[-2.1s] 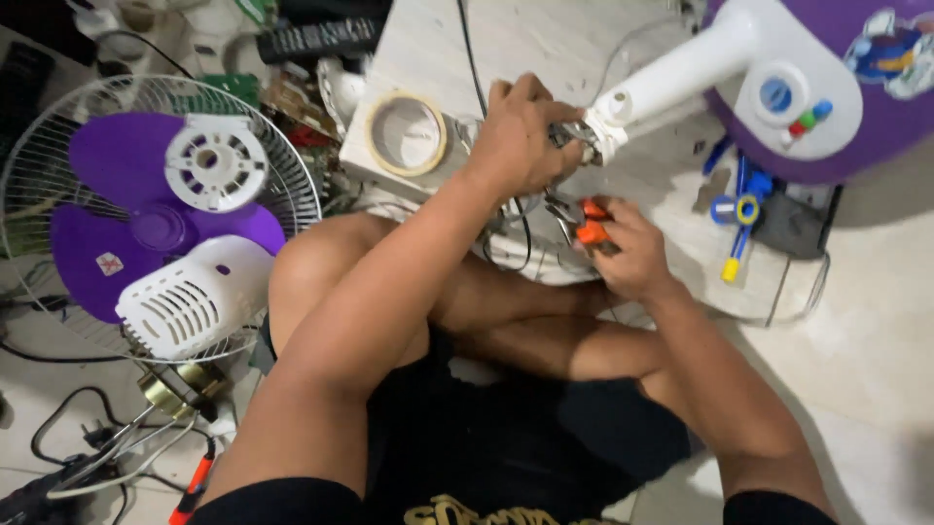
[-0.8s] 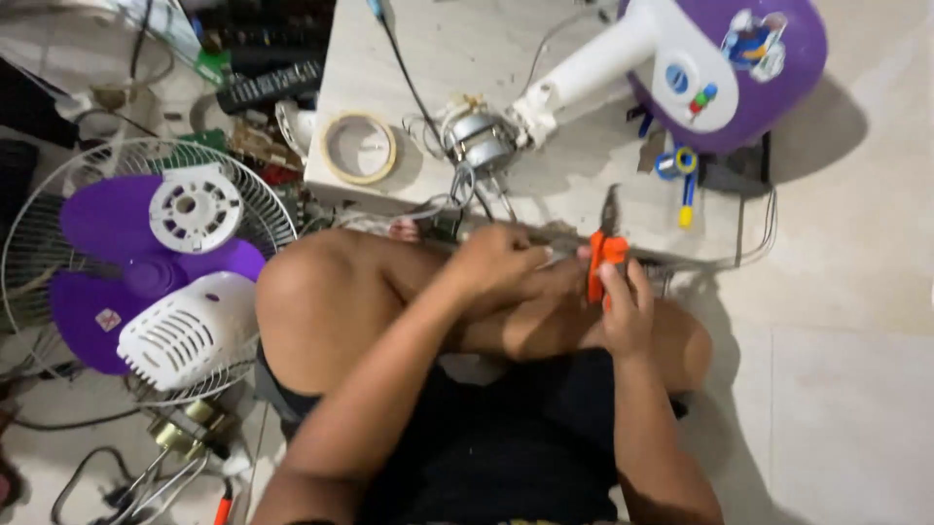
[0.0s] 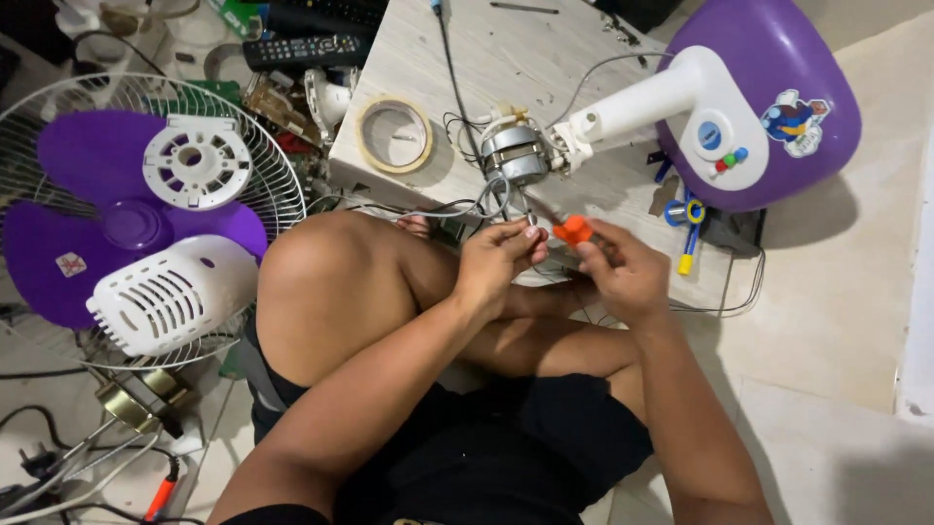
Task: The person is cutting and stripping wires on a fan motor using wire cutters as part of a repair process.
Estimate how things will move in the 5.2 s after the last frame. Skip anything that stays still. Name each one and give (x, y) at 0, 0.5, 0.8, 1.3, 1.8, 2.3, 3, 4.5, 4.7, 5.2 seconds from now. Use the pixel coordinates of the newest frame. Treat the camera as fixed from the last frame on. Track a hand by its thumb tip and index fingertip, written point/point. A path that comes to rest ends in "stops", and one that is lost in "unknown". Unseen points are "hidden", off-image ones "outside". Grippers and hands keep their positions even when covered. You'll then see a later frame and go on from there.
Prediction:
orange-handled pliers: (572, 229) (570, 217) (574, 219) (573, 224) (632, 238) (611, 251) (571, 219) (593, 220) (589, 222) (576, 213)
left hand: (534, 227)/(531, 224) (539, 229)/(532, 226) (537, 228)/(534, 224) (536, 233)/(532, 228) (549, 219)/(544, 221) (538, 224)/(543, 222) (545, 236)/(541, 226) (599, 169)/(592, 132) (591, 170)/(590, 130) (579, 167)/(575, 129)
right hand: (584, 246)/(592, 225) (583, 229)/(593, 206) (586, 229)/(596, 208) (596, 233)/(604, 213) (641, 250)/(629, 251) (592, 276)/(592, 255) (578, 240)/(579, 218) (599, 241)/(597, 238) (592, 243)/(595, 232) (585, 237)/(588, 219)

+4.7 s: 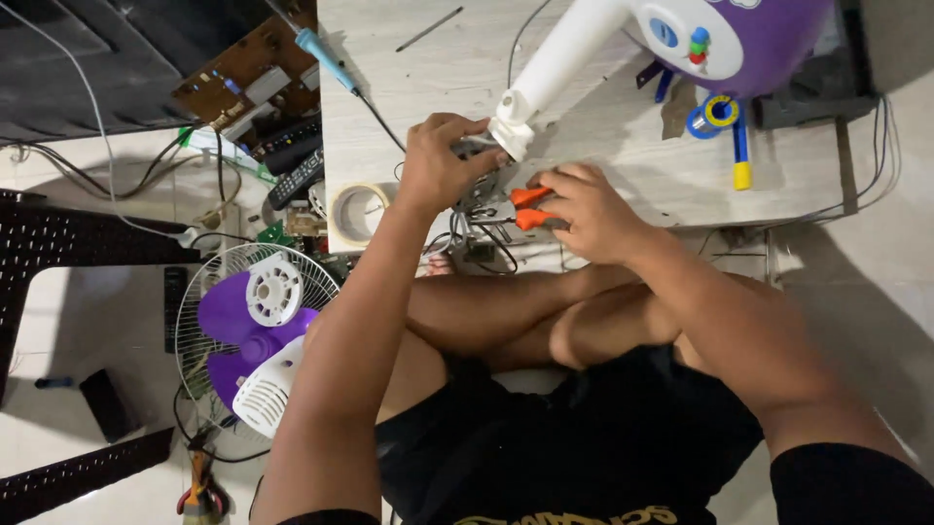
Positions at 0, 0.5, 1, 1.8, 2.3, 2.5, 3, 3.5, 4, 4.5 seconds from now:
orange-handled pliers: (527, 209) (514, 205) (498, 212) (525, 199) (505, 219) (502, 217) (506, 219) (504, 217) (509, 208) (507, 216)
left hand: (504, 161)/(484, 127) (493, 164)/(474, 132) (487, 170)/(467, 139) (486, 169)/(461, 150) (484, 167)/(459, 148) (485, 168)/(460, 149) (486, 170)/(460, 150) stops
right hand: (537, 227)/(540, 214) (535, 222)/(528, 205) (522, 213)/(508, 201) (540, 224)/(531, 210) (513, 237)/(511, 225) (522, 235)/(513, 221) (530, 235)/(517, 221) (523, 239)/(514, 224) (530, 228)/(512, 212) (535, 231)/(523, 218)

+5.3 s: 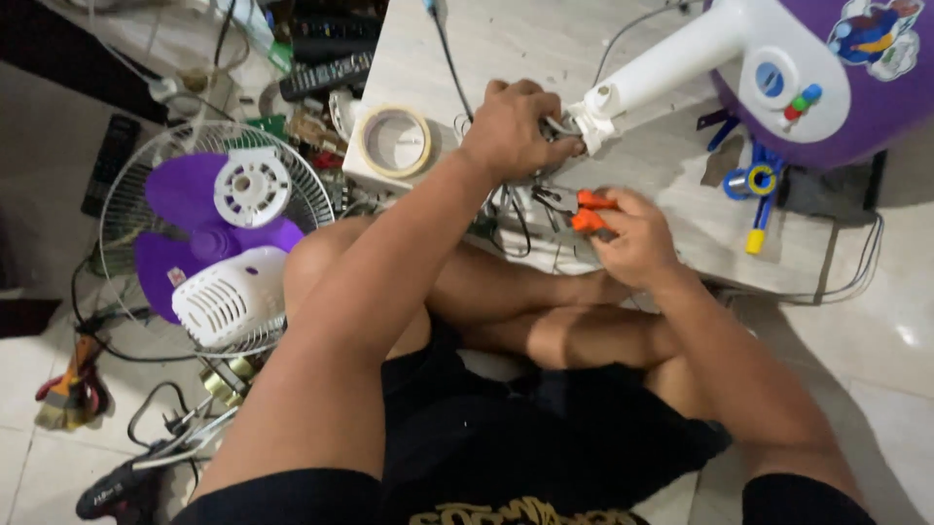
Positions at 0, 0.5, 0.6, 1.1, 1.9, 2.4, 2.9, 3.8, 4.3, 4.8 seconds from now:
orange-handled pliers: (585, 210) (587, 203) (588, 207) (600, 207) (577, 206) (584, 209) (589, 207) (589, 207) (633, 190) (698, 224)
left hand: (576, 149)/(554, 124) (575, 142)/(554, 115) (573, 143)/(554, 116) (573, 150)/(553, 125) (573, 169)/(556, 126) (577, 165)/(563, 127) (580, 162)/(565, 128) (580, 164)/(561, 129) (585, 161)/(567, 120) (597, 243)/(588, 256)
right hand: (596, 236)/(590, 213) (597, 235)/(589, 208) (596, 234)/(587, 208) (599, 231)/(597, 211) (582, 224)/(583, 206) (585, 227)/(588, 215) (594, 224)/(588, 210) (607, 225)/(594, 208) (642, 216)/(639, 198) (662, 236)/(669, 237)

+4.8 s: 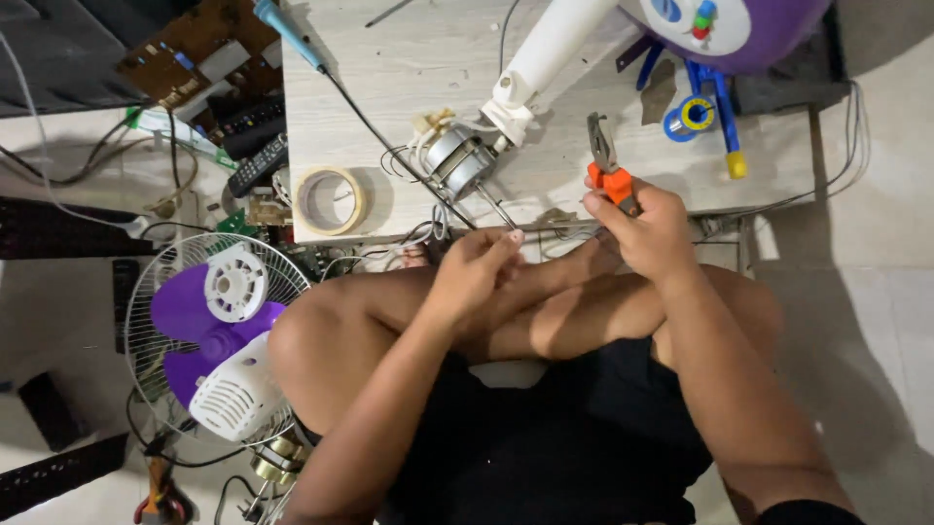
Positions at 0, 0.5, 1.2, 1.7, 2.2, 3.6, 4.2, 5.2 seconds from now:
orange-handled pliers: (610, 178) (591, 186) (538, 211) (533, 193) (553, 178) (523, 175) (523, 185) (520, 186)
left hand: (513, 232)/(515, 245) (492, 229)/(496, 216) (504, 227)/(490, 219) (508, 229)/(495, 217) (510, 219)/(500, 210) (502, 205)/(495, 196) (506, 207)/(496, 205) (518, 139)/(475, 104)
right hand: (579, 202)/(590, 199) (578, 212)/(574, 197) (531, 229)/(549, 218) (522, 219)/(536, 197) (547, 195)/(570, 186) (547, 199)/(539, 174) (545, 203)/(535, 179) (537, 212)/(533, 193)

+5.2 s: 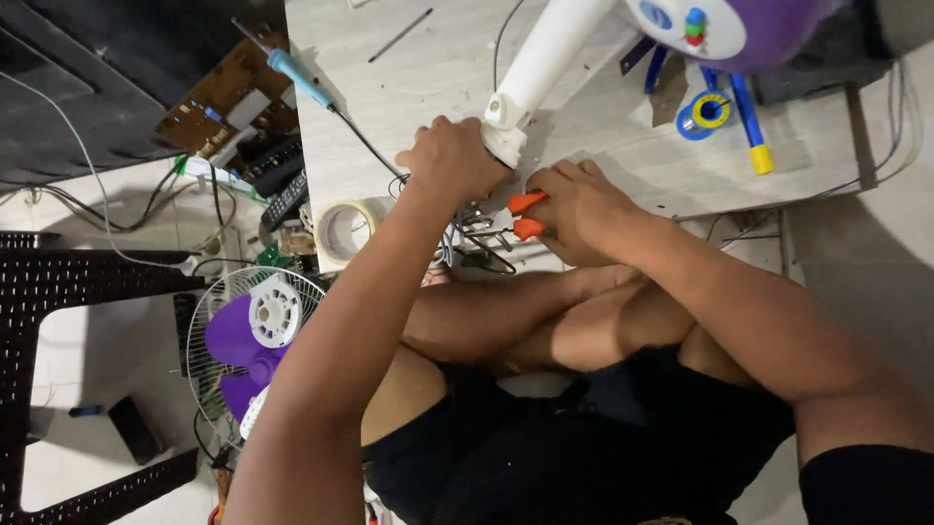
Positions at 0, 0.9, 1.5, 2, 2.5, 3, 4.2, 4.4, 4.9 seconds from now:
orange-handled pliers: (522, 216) (516, 210) (526, 212) (523, 216) (524, 222) (672, 109) (619, 147) (618, 140) (617, 130)
left hand: (518, 169)/(475, 137) (505, 165)/(480, 136) (499, 165)/(481, 134) (498, 168)/(478, 136) (500, 169)/(477, 140) (494, 166)/(473, 141) (376, 106)/(379, 52) (396, 18)/(399, 6) (418, 27)/(414, 6)
right hand: (542, 240)/(536, 221) (527, 212)/(544, 220) (545, 232)/(533, 223) (550, 236)/(519, 222) (546, 236)/(523, 223) (668, 114)/(657, 73) (630, 180)/(624, 159) (628, 171)/(622, 146) (635, 161)/(635, 134)

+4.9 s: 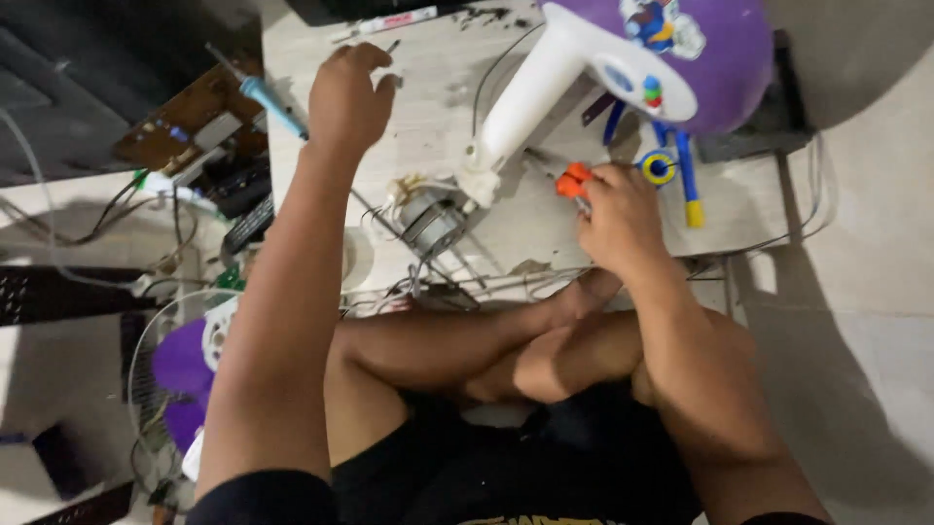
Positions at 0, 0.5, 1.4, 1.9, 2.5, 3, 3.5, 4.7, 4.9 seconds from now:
orange-handled pliers: (571, 181) (575, 190) (583, 205) (583, 205) (583, 205) (583, 205) (583, 205) (583, 205) hidden
purple and white fan stand with motor: (569, 44) (554, 51) (525, 64) (531, 84) (543, 81) (538, 71) (549, 63) (455, 145) hidden
left hand: (386, 80)/(383, 62) (466, 276)/(474, 259) (411, 238)/(425, 233) (302, 187)/(309, 163) (375, 159)/(389, 155) (365, 166)/(373, 154) (367, 164)/(370, 166) (326, 185)/(318, 175) (291, 203)/(282, 193)

